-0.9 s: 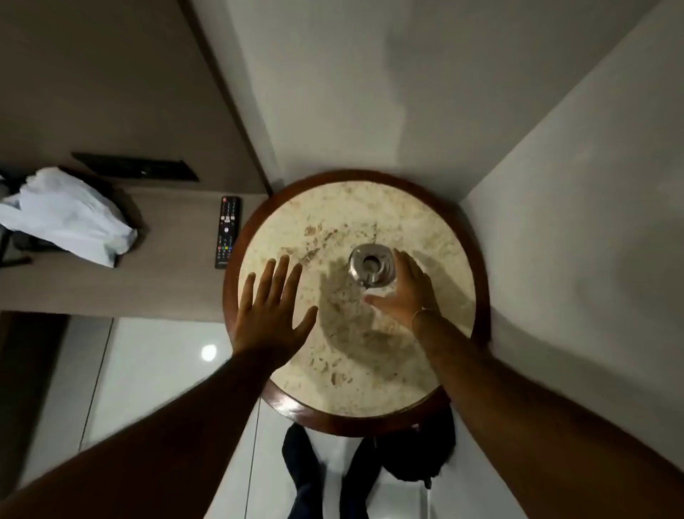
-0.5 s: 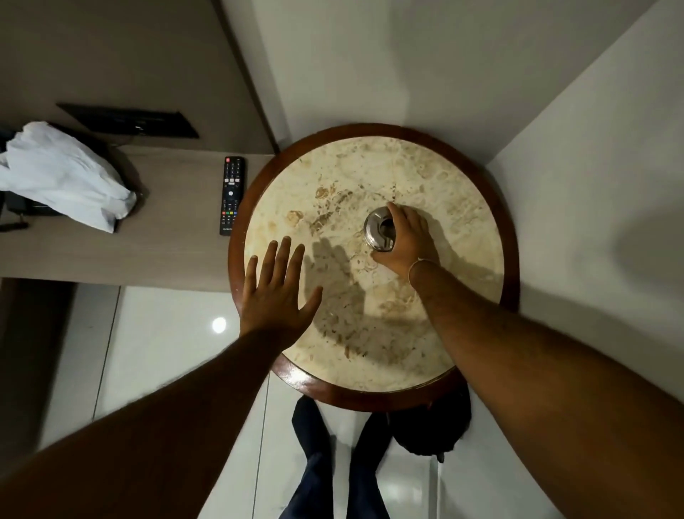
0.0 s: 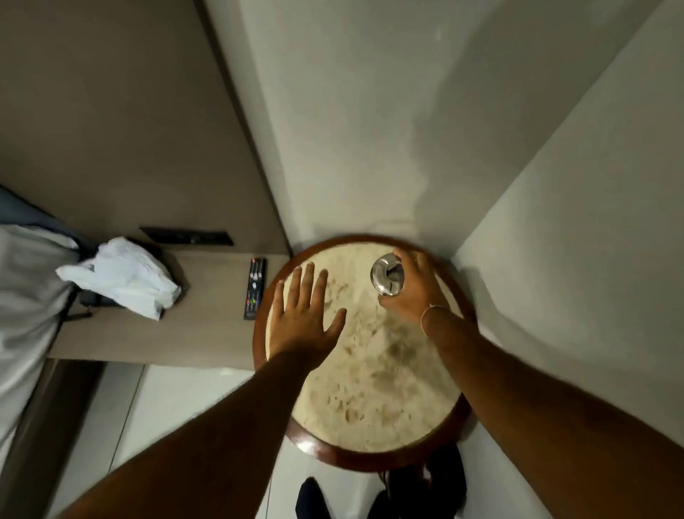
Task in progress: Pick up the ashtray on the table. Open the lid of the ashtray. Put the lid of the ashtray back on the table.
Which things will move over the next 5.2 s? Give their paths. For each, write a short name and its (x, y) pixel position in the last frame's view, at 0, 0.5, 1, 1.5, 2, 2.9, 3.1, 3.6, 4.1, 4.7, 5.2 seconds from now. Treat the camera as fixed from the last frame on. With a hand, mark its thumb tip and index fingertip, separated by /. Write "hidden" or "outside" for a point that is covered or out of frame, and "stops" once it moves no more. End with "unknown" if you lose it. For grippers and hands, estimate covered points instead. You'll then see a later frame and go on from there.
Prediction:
steel ashtray lid with center hole: (389, 275) outside hidden hidden hidden hidden hidden hidden outside (355, 372) (353, 398)
round steel ashtray body: (388, 278) outside hidden hidden hidden hidden hidden hidden outside (488, 476) (460, 498)
left hand: (341, 307)/(318, 268) outside unknown
right hand: (380, 302)/(394, 256) outside unknown

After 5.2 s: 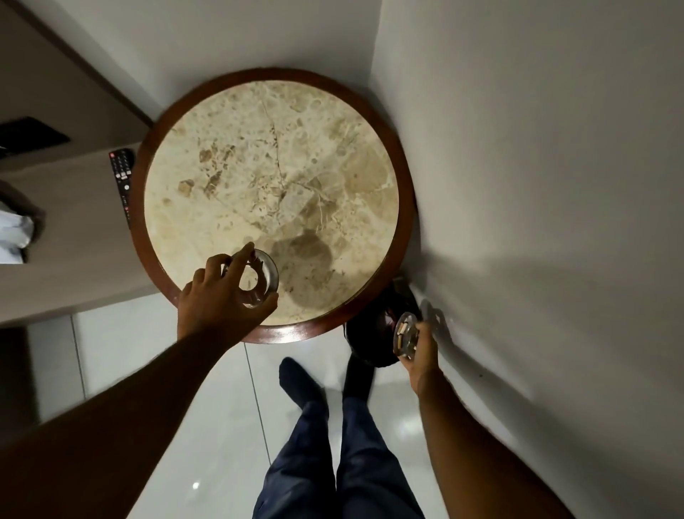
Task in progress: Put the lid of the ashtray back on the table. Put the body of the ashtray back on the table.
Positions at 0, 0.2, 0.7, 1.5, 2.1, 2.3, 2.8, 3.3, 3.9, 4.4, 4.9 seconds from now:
steel ashtray lid with center hole: (253, 277) (249, 281) (234, 279) outside hidden hidden hidden hidden hidden (282, 189) (285, 202)
round steel ashtray body: (406, 336) (399, 333) (405, 327) (411, 92) hidden hidden hidden hidden hidden (284, 196) (287, 207)
left hand: (279, 300)/(251, 245) (278, 302)/(248, 247) (264, 298)/(227, 243) outside unknown
right hand: (413, 321)/(403, 318) (394, 322)/(406, 313) (389, 332)/(408, 318) (450, 44)/(418, 60) unknown

